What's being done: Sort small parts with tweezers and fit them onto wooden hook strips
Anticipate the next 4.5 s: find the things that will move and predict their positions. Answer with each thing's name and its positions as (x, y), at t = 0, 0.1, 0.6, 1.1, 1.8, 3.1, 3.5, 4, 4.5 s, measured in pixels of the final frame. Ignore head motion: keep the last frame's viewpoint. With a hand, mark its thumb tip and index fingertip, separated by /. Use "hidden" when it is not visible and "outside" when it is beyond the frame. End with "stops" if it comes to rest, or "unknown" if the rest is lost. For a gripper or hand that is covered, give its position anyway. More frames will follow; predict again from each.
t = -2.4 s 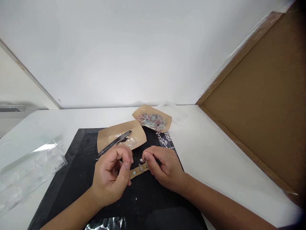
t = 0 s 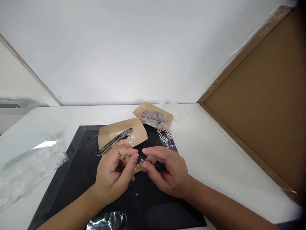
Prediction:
left hand: (134, 159)/(136, 152) (134, 158)/(136, 153) (139, 157)/(141, 159) (139, 156)/(139, 160) (138, 155)/(139, 156) (130, 159)/(131, 165) (130, 166)/(133, 170) (137, 165)/(135, 161) (139, 160)/(137, 159)
right hand: (146, 164)/(143, 152) (145, 163)/(142, 153) (143, 161)/(140, 155) (143, 161)/(140, 160) (143, 158)/(141, 155) (151, 159)/(150, 155) (150, 164)/(148, 162) (146, 160)/(144, 157) (147, 160)/(145, 163)

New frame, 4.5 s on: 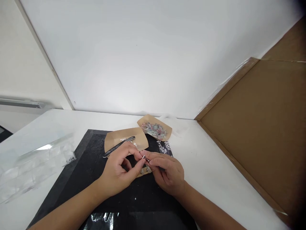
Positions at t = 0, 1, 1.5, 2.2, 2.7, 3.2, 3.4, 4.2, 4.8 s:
left hand: (142, 162)/(141, 161) (142, 163)/(145, 161) (142, 162)/(146, 161) (144, 164)/(147, 161) (144, 163)/(145, 162) (145, 164)/(143, 165) (143, 163)/(144, 163) (140, 162)/(146, 162) (130, 147)/(133, 145)
right hand: (149, 163)/(148, 163) (149, 161)/(145, 158) (148, 160)/(146, 158) (149, 161)/(147, 159) (151, 160)/(145, 159) (151, 161)/(145, 160) (151, 161)/(145, 159) (150, 159)/(146, 157) (148, 158)/(145, 153)

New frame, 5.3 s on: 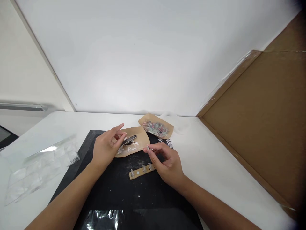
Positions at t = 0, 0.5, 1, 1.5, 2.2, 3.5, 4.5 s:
small dark decorated nail tip: (150, 149) (149, 149) (150, 148) (144, 154) (146, 151) (137, 171) (136, 173)
left hand: (125, 135)/(123, 124) (119, 133)/(120, 132) (134, 150)/(136, 147) (139, 188)/(137, 167) (139, 181)/(132, 163) (132, 149)/(135, 148) (133, 148)/(136, 146)
right hand: (149, 151)/(147, 147) (149, 152)/(147, 149) (150, 149)/(148, 146) (144, 156)/(142, 153) (147, 152)/(145, 148) (136, 176)/(136, 172) (136, 176)/(136, 172)

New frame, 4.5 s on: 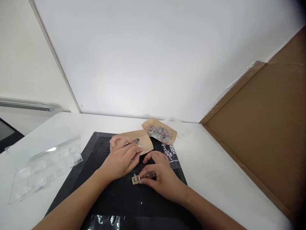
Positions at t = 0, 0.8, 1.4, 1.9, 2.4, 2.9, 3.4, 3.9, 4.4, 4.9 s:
left hand: (138, 153)/(140, 151) (138, 156)/(141, 154) (139, 157)/(142, 155) (138, 156)/(142, 154) (138, 155)/(142, 153) (138, 156)/(141, 154) (141, 169)/(135, 169) (141, 171)/(136, 169) (143, 173)/(138, 169) (141, 174)/(137, 171)
right hand: (140, 181)/(140, 177) (141, 178)/(138, 176) (141, 178)/(140, 176) (142, 175)/(141, 175) (142, 179)/(141, 178) (142, 182)/(142, 177) (143, 180)/(144, 179) (146, 181)/(146, 176) (145, 181)/(149, 175) (143, 183)/(152, 176)

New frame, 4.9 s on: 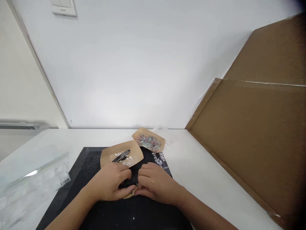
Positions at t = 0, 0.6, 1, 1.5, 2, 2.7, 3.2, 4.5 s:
left hand: (132, 187)/(128, 183) (124, 181)/(129, 181) (125, 179)/(130, 177) (123, 170)/(131, 155) (123, 171)/(130, 152) (124, 171)/(131, 156) (124, 171)/(132, 156) (121, 167)/(125, 166)
right hand: (134, 196)/(142, 187) (134, 196)/(142, 189) (134, 198)/(142, 193) (135, 195)/(142, 192) (135, 193)/(144, 194) (134, 195)/(144, 193) (136, 203)/(143, 192) (140, 201)/(139, 189)

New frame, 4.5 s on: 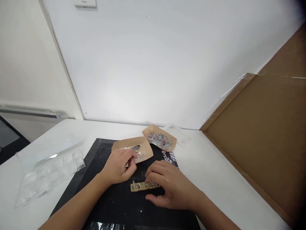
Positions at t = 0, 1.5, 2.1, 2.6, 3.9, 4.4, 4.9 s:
small grey decorated nail tip: (146, 185) (146, 185) (146, 185) (146, 185) (147, 182) (151, 174) (150, 177)
left hand: (132, 160)/(135, 160) (131, 158)/(134, 159) (132, 159)/(135, 158) (131, 156)/(133, 155) (140, 163)/(139, 170) (146, 168)/(147, 172) (149, 172)/(148, 178)
right hand: (149, 196)/(148, 184) (149, 197)/(149, 186) (149, 196)/(148, 186) (149, 197)/(149, 186) (151, 182)/(148, 179) (155, 174)/(153, 172) (152, 177)/(154, 175)

